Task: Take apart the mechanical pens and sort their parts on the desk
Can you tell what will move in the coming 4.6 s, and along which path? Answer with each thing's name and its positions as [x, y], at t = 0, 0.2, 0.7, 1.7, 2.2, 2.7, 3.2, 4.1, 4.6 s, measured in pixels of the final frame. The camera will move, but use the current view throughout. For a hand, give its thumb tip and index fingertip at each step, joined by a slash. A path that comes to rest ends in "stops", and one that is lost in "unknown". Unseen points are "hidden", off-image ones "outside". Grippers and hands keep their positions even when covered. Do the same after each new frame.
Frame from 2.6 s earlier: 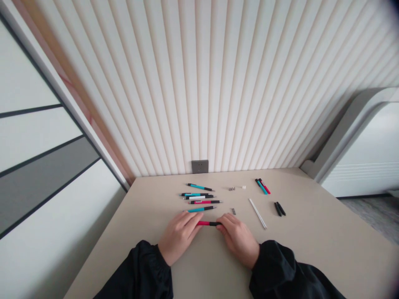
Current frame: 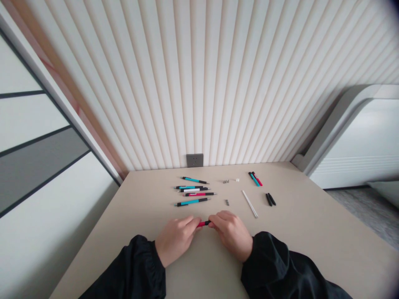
black pen grip section: [208, 223] [208, 224] [208, 228] [207, 224] [204, 225] [205, 224] [209, 223] [207, 216] [214, 210]
left hand: [197, 226]/[201, 224] [201, 229]/[199, 234] [192, 223]/[202, 216] [199, 227]/[199, 228] [197, 228]/[194, 228] [197, 228]/[194, 228] [197, 228]/[193, 228] [190, 224]/[196, 222] [192, 221]/[189, 227]
right hand: [210, 223]/[210, 228] [211, 224]/[213, 230] [210, 222]/[210, 242] [211, 227]/[207, 221] [211, 226]/[208, 219] [210, 227]/[206, 224] [210, 227]/[206, 221] [215, 217]/[212, 215] [220, 212]/[216, 210]

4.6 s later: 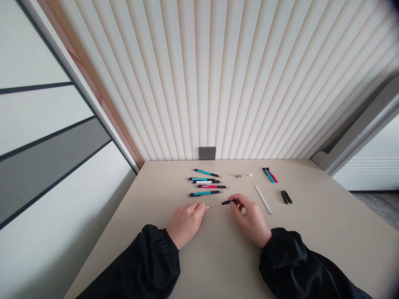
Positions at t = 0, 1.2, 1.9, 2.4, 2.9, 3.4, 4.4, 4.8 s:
black pen grip section: [227, 202] [293, 193] stops
small metal spring: [214, 206] [217, 207] [217, 208] [218, 209] [217, 212] [227, 206] [243, 196] [240, 197]
left hand: [205, 210]/[201, 216] [196, 213]/[213, 203] [199, 214]/[214, 204] [201, 215]/[214, 206] [205, 217]/[211, 216] [202, 212]/[204, 214] [204, 214]/[205, 217] [204, 215]/[205, 217]
right hand: [233, 204]/[228, 202] [298, 196]/[299, 198] [283, 194]/[283, 185] [284, 195]/[285, 187] [224, 217]/[219, 213] [241, 195]/[240, 198] [248, 199]/[242, 196] [246, 199]/[243, 201]

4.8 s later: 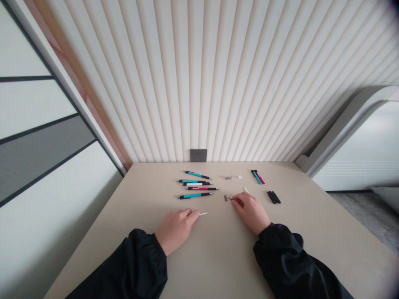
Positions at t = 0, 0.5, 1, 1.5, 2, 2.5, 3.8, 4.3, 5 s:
right hand: [235, 201]/[233, 202] [227, 200]/[225, 191] [225, 200]/[223, 196] [226, 201]/[221, 193] [226, 200]/[221, 197] [228, 198]/[224, 196] [230, 198]/[225, 193] [230, 198]/[225, 195] [227, 200]/[224, 195]

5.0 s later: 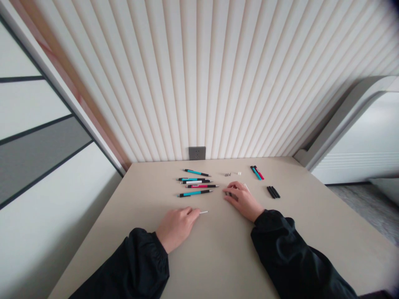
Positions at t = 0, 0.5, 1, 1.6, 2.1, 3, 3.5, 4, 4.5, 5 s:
white pen refill: [203, 212] [203, 213] [203, 213] [203, 213] [203, 213] [203, 212] [206, 216] [259, 193] [257, 194] [255, 190]
right hand: [227, 197]/[223, 192] [228, 196]/[225, 193] [229, 195]/[226, 191] [229, 196]/[226, 193] [230, 196]/[227, 192] [229, 195]/[225, 190] [213, 218]/[210, 218] [270, 201]/[269, 206] [262, 204]/[259, 203] [258, 204]/[252, 195]

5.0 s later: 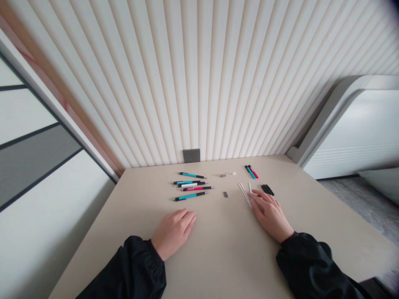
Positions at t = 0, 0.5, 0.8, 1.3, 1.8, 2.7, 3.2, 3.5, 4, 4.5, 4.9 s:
red pen barrel: hidden hidden hidden hidden hidden hidden hidden hidden [190, 208] [199, 210] [201, 207]
left hand: [194, 218]/[195, 219] [194, 219]/[195, 220] [194, 219]/[195, 220] [194, 220]/[195, 221] [194, 220]/[195, 221] [195, 221]/[196, 222] [192, 219]/[199, 208] [190, 215]/[197, 204] [188, 207]/[191, 202] [200, 218]/[203, 215] [201, 217]/[203, 213]
right hand: [254, 203]/[248, 194] [247, 200]/[248, 189] [249, 194]/[247, 187] [250, 194]/[244, 189] [255, 195]/[250, 190] [249, 196]/[248, 192] [251, 197]/[248, 194] [245, 198]/[241, 193] [198, 214]/[193, 205] [205, 209]/[203, 202] [210, 205]/[206, 199]

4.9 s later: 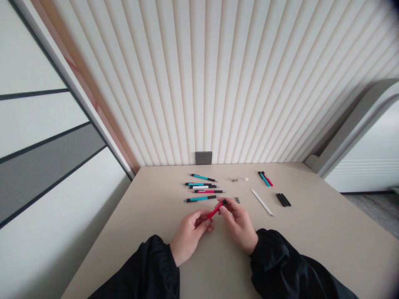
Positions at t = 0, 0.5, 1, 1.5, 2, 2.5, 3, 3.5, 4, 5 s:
red pen barrel: [216, 210] [225, 206] [222, 215] [272, 175] [274, 174] [269, 177] stops
small white plastic pen part: hidden hidden hidden hidden [207, 217] [208, 217] [209, 218] [211, 221] [217, 211] [248, 177]
left hand: [213, 221]/[214, 217] [207, 214]/[208, 214] [207, 214]/[207, 215] [209, 216]/[210, 216] [209, 215]/[210, 218] [208, 213]/[210, 211] [208, 219]/[209, 207] [211, 222]/[209, 225] [208, 218]/[213, 224] [213, 222]/[213, 236]
right hand: [223, 209]/[218, 202] [225, 211]/[223, 208] [223, 212]/[220, 201] [264, 178]/[265, 174] [269, 174]/[269, 176] [271, 173]/[268, 171] [215, 222]/[208, 219] [216, 221]/[214, 224] [223, 210]/[220, 210] [251, 179]/[249, 178]

